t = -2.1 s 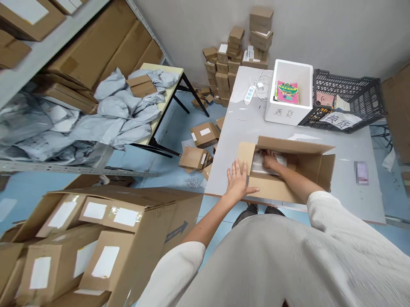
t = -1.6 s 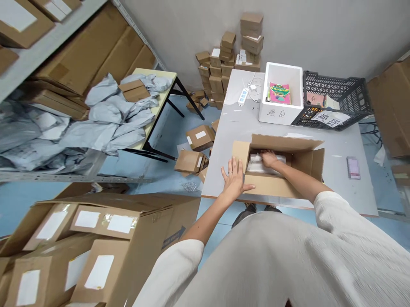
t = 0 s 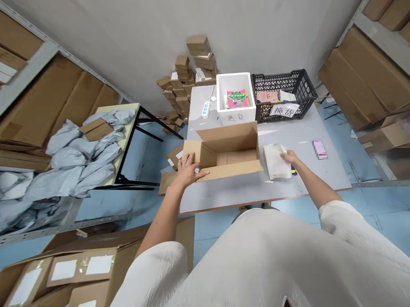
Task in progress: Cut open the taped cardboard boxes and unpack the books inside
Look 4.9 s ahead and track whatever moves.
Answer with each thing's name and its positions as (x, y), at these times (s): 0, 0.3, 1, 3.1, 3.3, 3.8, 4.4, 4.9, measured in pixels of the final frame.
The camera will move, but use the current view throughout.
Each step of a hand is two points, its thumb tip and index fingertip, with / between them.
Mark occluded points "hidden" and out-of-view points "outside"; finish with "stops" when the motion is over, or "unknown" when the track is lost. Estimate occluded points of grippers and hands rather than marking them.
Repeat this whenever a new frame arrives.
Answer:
long open cardboard box: (225, 155) (226, 157) (228, 156) (201, 132) (198, 130) stops
left hand: (209, 172)/(203, 169) (209, 173)/(203, 170) (192, 161)/(187, 152) (191, 153)/(183, 148) (203, 159)/(193, 153) (253, 164)/(251, 158) (273, 177)/(270, 170) (269, 178)/(267, 173)
right hand: (279, 155)/(280, 155) (278, 160)/(279, 159) (268, 164)/(267, 152) (228, 145)/(230, 130) (241, 145)/(243, 134) (281, 161)/(282, 155) (282, 171)/(282, 166) (280, 170)/(278, 167)

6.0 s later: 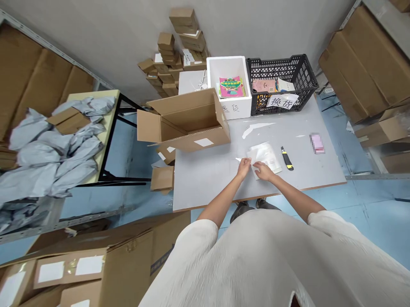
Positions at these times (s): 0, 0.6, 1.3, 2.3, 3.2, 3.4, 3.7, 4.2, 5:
white foam wrapping sheet: (263, 159) (246, 166) (238, 171) (215, 171) (216, 170) (216, 170) (217, 171) (216, 171) (224, 174)
pink and white book: hidden (266, 156) (266, 157) (254, 160) (256, 161) (255, 161) (256, 161) (256, 161) (262, 158)
left hand: (251, 159)/(249, 159) (233, 169)/(224, 157) (248, 187)/(252, 174) (242, 182)/(243, 172) (251, 180)/(252, 171) (252, 179)/(252, 170) (244, 178)/(243, 172) (241, 174)/(239, 170) (230, 164)/(232, 163)
right hand: (256, 171)/(251, 167) (262, 171)/(263, 164) (260, 170)/(263, 158) (265, 164)/(263, 159) (269, 166)/(268, 160) (264, 167)/(264, 161) (263, 167)/(266, 160) (261, 167)/(268, 161) (270, 160)/(270, 156)

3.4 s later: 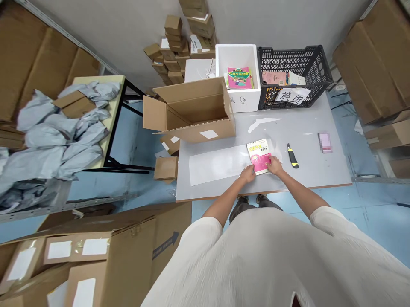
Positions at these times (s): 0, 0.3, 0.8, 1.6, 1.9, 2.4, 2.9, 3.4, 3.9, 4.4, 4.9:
white foam wrapping sheet: (220, 164) (220, 164) (220, 165) (228, 168) (246, 165) (238, 148) (228, 146) (224, 138) (200, 98) (201, 110) (198, 117)
left hand: (255, 175)/(255, 166) (247, 173)/(246, 167) (244, 169)/(242, 164) (235, 158)/(236, 157) (240, 153)/(239, 155) (234, 150)/(231, 154) (215, 141)/(212, 139) (205, 135)/(207, 127) (186, 127)/(185, 116) (194, 129)/(196, 117) (234, 138)/(240, 130)
right hand: (268, 164)/(268, 157) (267, 164)/(270, 156) (265, 163)/(272, 158) (275, 157)/(275, 152) (257, 163)/(254, 152) (241, 146)/(241, 144) (237, 141)/(235, 146) (216, 125)/(216, 109) (202, 86)/(196, 79) (213, 115)/(205, 107) (248, 124)/(240, 122)

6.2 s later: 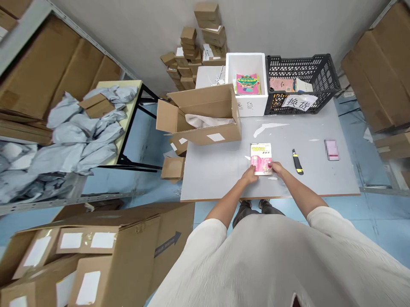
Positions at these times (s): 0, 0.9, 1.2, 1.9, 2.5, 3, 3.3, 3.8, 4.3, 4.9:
pink and white book: (261, 159) (260, 146) (258, 142) (264, 149) (262, 143) (260, 155) (259, 152) (265, 140) (275, 129) (290, 94)
left hand: (258, 178)/(257, 167) (263, 150)/(262, 148) (263, 144)/(259, 140) (254, 153)/(252, 143) (265, 146)/(260, 145) (253, 153)/(253, 150) (250, 147)/(249, 145) (259, 151)/(255, 147) (266, 149)/(263, 140) (283, 115)/(277, 111)
right hand: (266, 165)/(268, 164) (264, 153)/(264, 150) (259, 157)/(258, 149) (269, 150)/(274, 148) (261, 156)/(262, 149) (268, 158)/(271, 150) (267, 159)/(269, 160) (272, 152)/(275, 151) (281, 144)/(284, 140) (296, 112)/(297, 111)

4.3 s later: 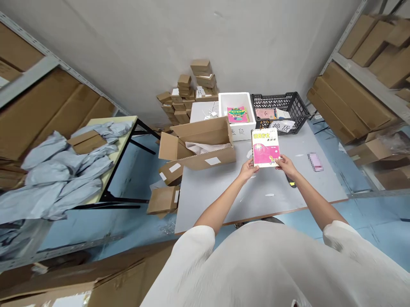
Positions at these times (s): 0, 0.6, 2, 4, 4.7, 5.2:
long open cardboard box: (201, 145) (201, 145) (201, 145) hidden (170, 172) (170, 172)
pink and white book: (266, 148) (274, 120) (265, 112) (265, 112) (265, 112) hidden
left hand: (261, 166)/(257, 158) (270, 136)/(265, 133) (257, 145)/(254, 143) unknown
right hand: (273, 160)/(275, 157) (281, 133)/(282, 132) (263, 143)/(262, 142) (180, 165)/(179, 154) (187, 181)/(184, 177) (174, 216)/(170, 212)

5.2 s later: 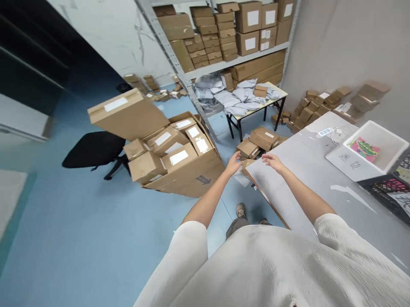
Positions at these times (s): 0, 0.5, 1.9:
left hand: (243, 162)/(242, 151) (200, 168)/(198, 159) (145, 175)/(143, 170)
right hand: (263, 160)/(262, 156) (217, 161)/(217, 157) (159, 163)/(157, 163)

